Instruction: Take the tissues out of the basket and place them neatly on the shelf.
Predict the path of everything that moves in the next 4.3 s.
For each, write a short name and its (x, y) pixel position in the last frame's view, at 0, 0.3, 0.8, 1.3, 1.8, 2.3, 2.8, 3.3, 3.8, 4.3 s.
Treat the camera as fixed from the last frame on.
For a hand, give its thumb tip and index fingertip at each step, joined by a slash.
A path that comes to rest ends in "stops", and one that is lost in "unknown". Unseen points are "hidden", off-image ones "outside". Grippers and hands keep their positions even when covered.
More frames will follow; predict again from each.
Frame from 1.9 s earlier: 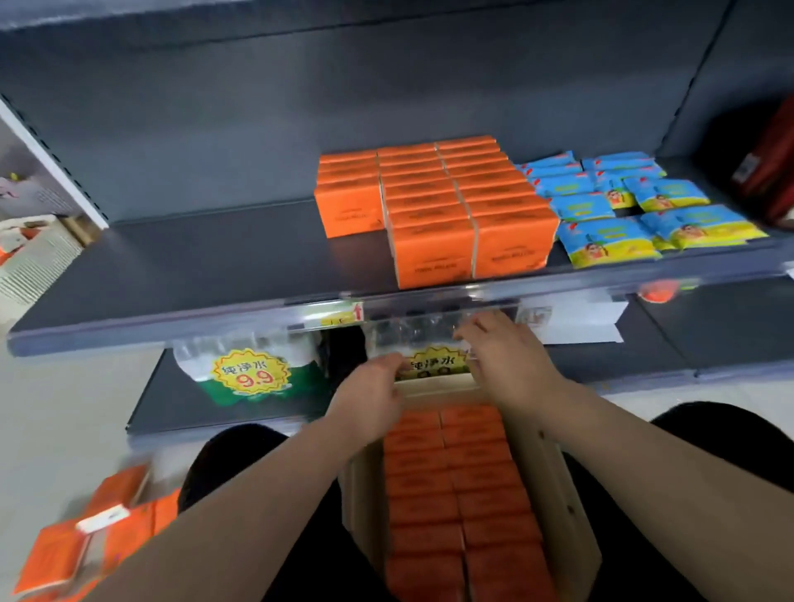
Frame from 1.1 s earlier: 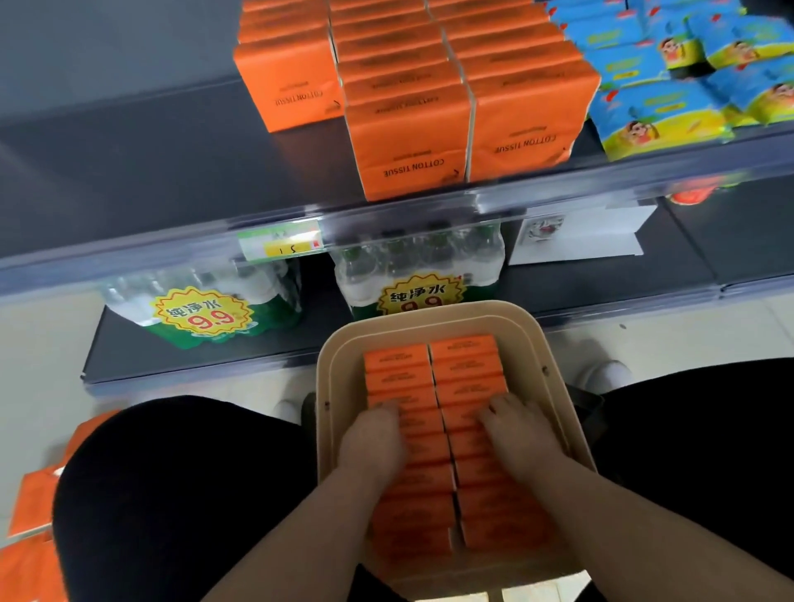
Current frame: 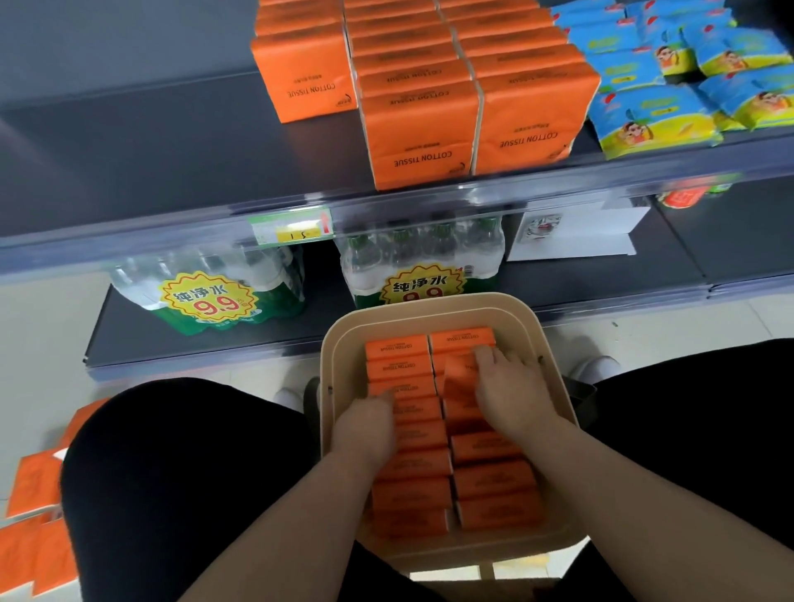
orange tissue pack: (407, 411) (409, 405) (411, 400) (415, 406) (403, 376) (299, 207) (276, 69) (311, 59) (292, 57) (292, 57)
orange tissue pack: (471, 385) (472, 389) (473, 386) (478, 400) (464, 367) (441, 193) outside outside (242, 32) (295, 102)
left hand: (389, 415)/(396, 411) (401, 420)/(406, 423) (408, 418)/(408, 421) (411, 428)/(411, 421) (396, 382)/(383, 356) (284, 204)/(275, 167) (245, 79)/(254, 36) (282, 72)/(299, 30) (183, 84)/(172, 26) (272, 116)/(260, 106)
right hand: (481, 372)/(473, 353) (479, 388)/(466, 354) (482, 388)/(472, 361) (486, 408)/(470, 376) (485, 376)/(469, 341) (472, 205)/(449, 121) outside (444, 17)/outside (268, 37)/outside (327, 90)/(296, 30)

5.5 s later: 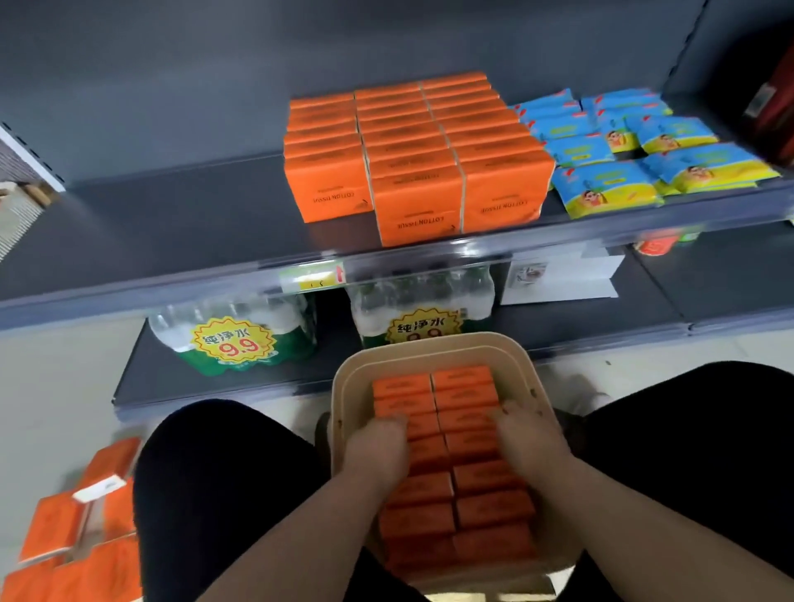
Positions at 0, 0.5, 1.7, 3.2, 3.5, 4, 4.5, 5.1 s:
orange tissue pack: (416, 426) (416, 426) (419, 435) (336, 190) (318, 176) stops
orange tissue pack: (471, 420) (471, 420) (466, 398) (397, 251) (301, 215) (319, 216) (331, 215) (331, 215)
left hand: (406, 439)/(410, 426) (395, 428)/(402, 427) (413, 449)/(414, 435) (302, 197)/(319, 156) (221, 222)/(226, 167) (231, 247)/(241, 206) (276, 277)/(297, 241) (344, 416)/(348, 379)
right hand: (494, 426)/(481, 416) (480, 432)/(464, 421) (486, 405)/(471, 380) (412, 252)/(391, 211) (316, 212)/(297, 169) (339, 206)/(299, 173) (425, 308)/(389, 269) (489, 383)/(499, 361)

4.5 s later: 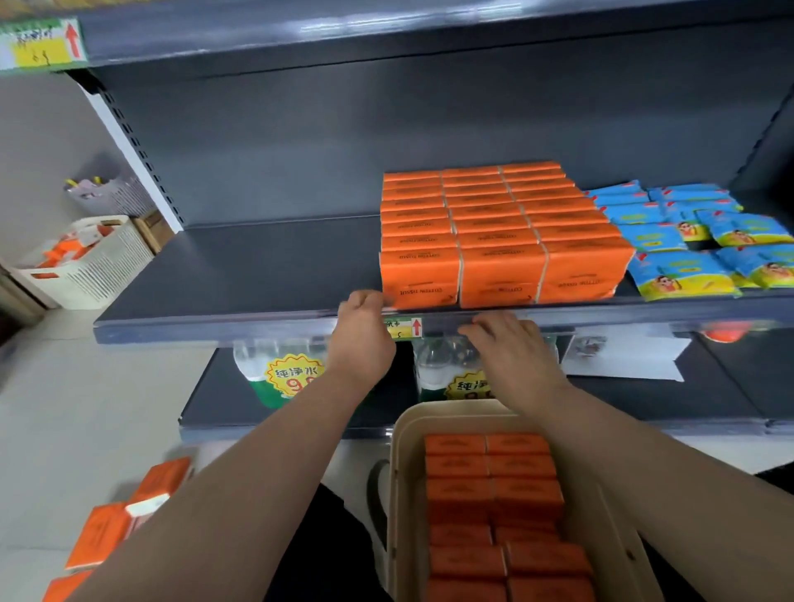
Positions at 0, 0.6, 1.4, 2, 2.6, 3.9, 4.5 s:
beige plastic basket: (511, 528) (507, 529) (362, 532) (369, 537) stops
orange tissue pack: (459, 499) (459, 499) (459, 499) (459, 499) (338, 491) (319, 407) (245, 256)
orange tissue pack: (527, 496) (527, 496) (527, 496) (527, 496) (391, 495) (385, 407) (300, 243)
left hand: (370, 326)/(390, 296) (402, 467)/(406, 429) (282, 449)/(292, 426) (307, 488)/(320, 475) (317, 480)/(328, 474) (299, 419)/(293, 402) (216, 248)/(218, 248)
right hand: (500, 370)/(469, 330) (553, 455)/(562, 432) (413, 488)/(417, 460) (399, 505)/(390, 486) (395, 485)/(390, 471) (395, 418)/(391, 382) (320, 235)/(305, 207)

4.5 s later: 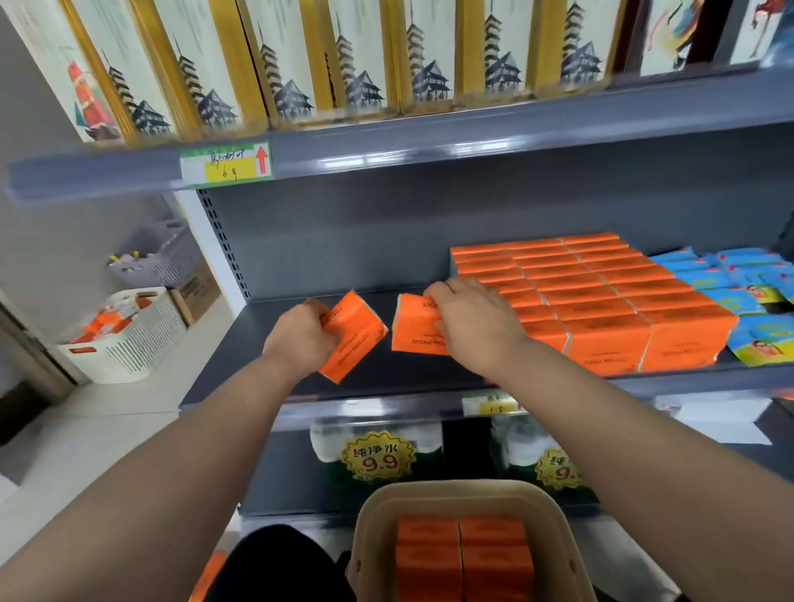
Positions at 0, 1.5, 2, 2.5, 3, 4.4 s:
orange tissue pack: (350, 335) (424, 268) (422, 255) stops
orange tissue pack: (423, 324) (421, 327) (432, 293) (430, 286) (426, 275) (426, 275)
left hand: (331, 330)/(330, 329) (387, 252)/(398, 236) (375, 281)/(386, 266) (378, 293)/(390, 277) (427, 518)/(439, 495) outside
right hand: (447, 316)/(428, 290) (433, 285)/(414, 274) (427, 266)/(411, 247) (445, 286)/(425, 259) (501, 531)/(475, 497) outside/(518, 593)

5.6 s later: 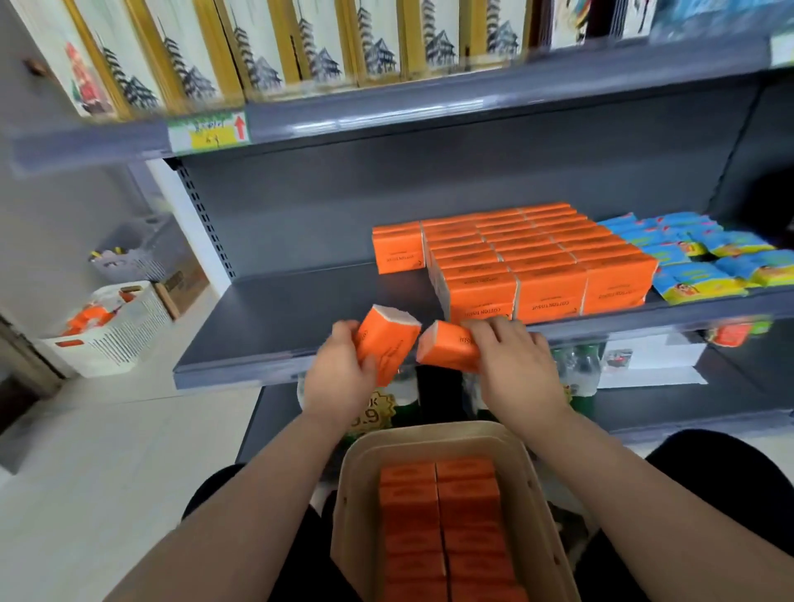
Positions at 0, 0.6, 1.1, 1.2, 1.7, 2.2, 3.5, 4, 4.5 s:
orange tissue pack: (386, 343) (391, 288) (406, 254) (406, 256) (397, 243) stops
orange tissue pack: (450, 346) (458, 242) (463, 241) (463, 242) (389, 249) (401, 273) (402, 263) stops
orange tissue pack: (409, 500) (409, 500) (409, 500) (409, 500) (409, 500) (409, 500) (409, 500) (409, 500) (417, 516)
left hand: (366, 354)/(357, 325) (373, 282)/(376, 269) (391, 246)/(400, 231) (391, 246)/(399, 229) (341, 251)/(346, 238) (374, 274)/(376, 267) (402, 499)/(404, 487) (401, 496)/(406, 483) (413, 502)/(415, 493)
right hand: (497, 380)/(470, 332) (481, 228)/(462, 209) (488, 227)/(471, 209) (489, 227)/(470, 209) (404, 234)/(384, 215) (410, 250)/(395, 233) (475, 486)/(469, 475) (473, 496)/(464, 485) (485, 505)/(474, 498)

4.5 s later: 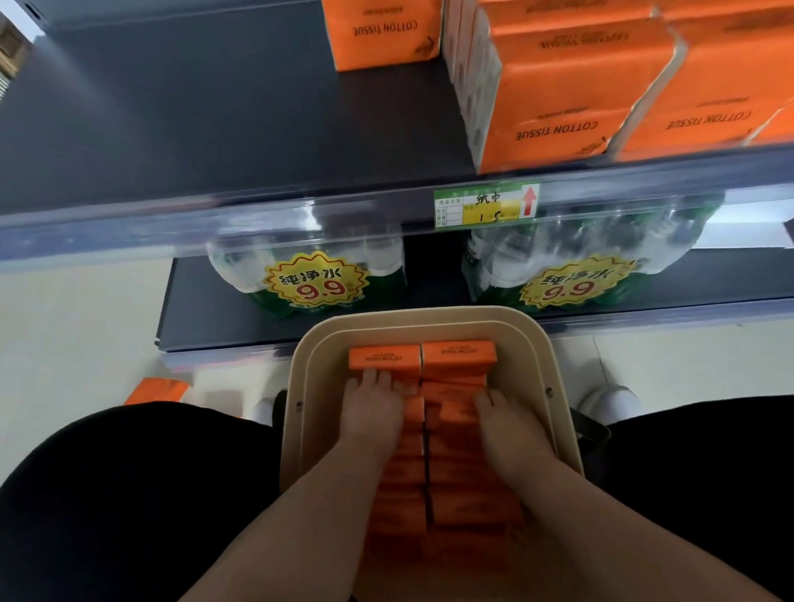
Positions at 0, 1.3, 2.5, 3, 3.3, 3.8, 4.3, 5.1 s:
orange tissue pack: (395, 407) (360, 59) outside stops
orange tissue pack: (457, 405) outside outside (384, 65) (382, 60) (397, 59) stops
orange tissue pack: (459, 356) (459, 356) (459, 356) (459, 356) (459, 356) (459, 356) (459, 356) (453, 387)
left hand: (390, 399)/(393, 384) (306, 67)/(296, 6) (226, 16)/outside (313, 93)/(327, 53) (305, 96)/(311, 32) (354, 302)/(376, 239) (386, 403)/(389, 382) (388, 374)/(395, 349)
right hand: (482, 410)/(469, 396) outside outside (428, 31)/outside (443, 38)/outside (470, 289)/(450, 226) (470, 394)/(466, 368) (469, 390)/(461, 375)

